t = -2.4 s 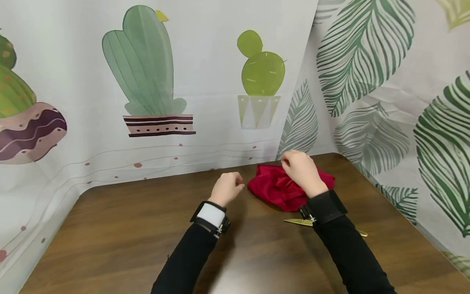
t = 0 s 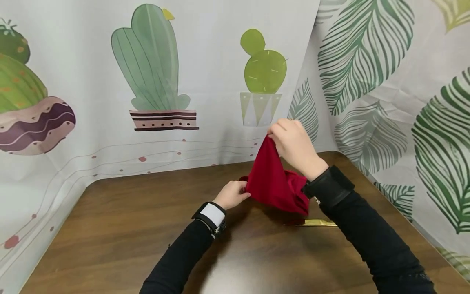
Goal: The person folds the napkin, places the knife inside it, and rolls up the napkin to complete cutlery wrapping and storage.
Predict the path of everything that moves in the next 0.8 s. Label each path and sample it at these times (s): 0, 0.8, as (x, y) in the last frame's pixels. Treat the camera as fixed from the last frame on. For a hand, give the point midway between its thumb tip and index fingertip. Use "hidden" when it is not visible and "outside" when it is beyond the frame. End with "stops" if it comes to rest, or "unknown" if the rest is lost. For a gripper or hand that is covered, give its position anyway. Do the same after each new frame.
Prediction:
red satin napkin: (275, 184) (279, 166)
left hand: (248, 193) (217, 178)
right hand: (267, 132) (333, 95)

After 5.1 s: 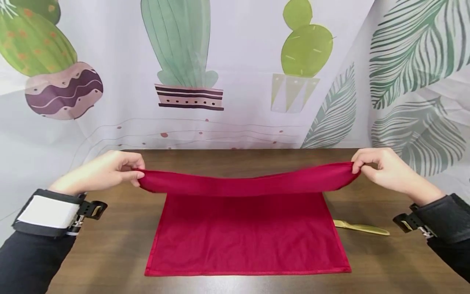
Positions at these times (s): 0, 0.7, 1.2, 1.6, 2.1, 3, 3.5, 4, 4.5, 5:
red satin napkin: hidden (246, 202) (245, 207) (247, 203) (246, 203) (246, 206) (247, 214) stops

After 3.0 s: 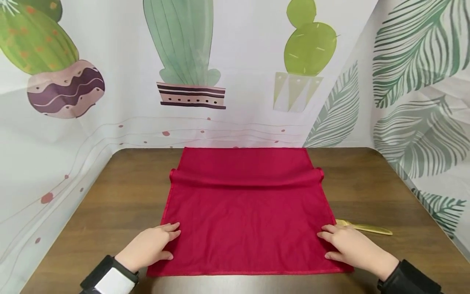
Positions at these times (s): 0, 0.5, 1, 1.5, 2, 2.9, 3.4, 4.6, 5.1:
red satin napkin: (248, 206) (248, 213) (248, 217) (247, 218) (248, 216) (268, 198) (268, 198) (270, 197) (284, 217)
left hand: (173, 244) (170, 260) (165, 283) (166, 293) (158, 268) (214, 200) (222, 208) (201, 205) (175, 201)
right hand: (318, 244) (326, 260) (333, 273) (330, 275) (319, 265) (234, 236) (227, 233) (266, 234) unknown

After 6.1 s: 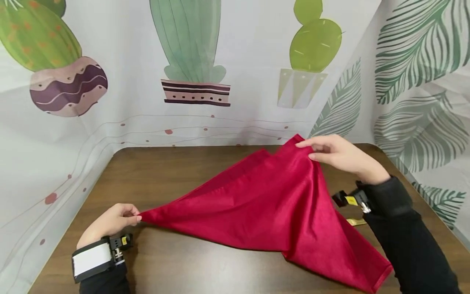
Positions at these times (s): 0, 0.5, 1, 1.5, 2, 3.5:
red satin napkin: (275, 211) (255, 204) (245, 201) (242, 200) (242, 200) (252, 215)
left hand: (138, 220) (127, 226) (124, 228) (122, 228) (119, 229) (217, 183)
right hand: (299, 153) (268, 148) (255, 155) (249, 153) (246, 156) (253, 166)

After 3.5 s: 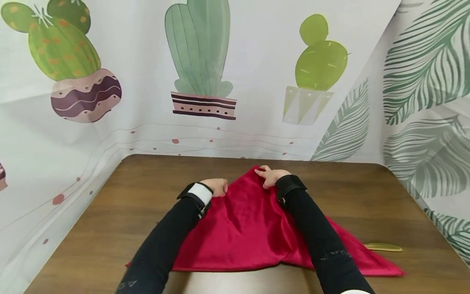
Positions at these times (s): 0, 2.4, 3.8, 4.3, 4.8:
left hand: (220, 193) (238, 184) (233, 183) (190, 202) (194, 233)

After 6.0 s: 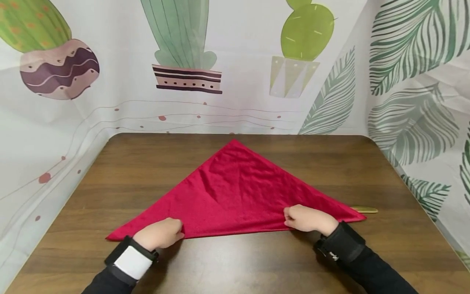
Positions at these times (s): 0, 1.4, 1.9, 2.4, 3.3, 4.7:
gold table knife: (361, 210) (359, 211) (351, 205) (344, 199) (244, 211) (243, 223)
right hand: (284, 222) (352, 212) (350, 212) (354, 210) (262, 216) (254, 210)

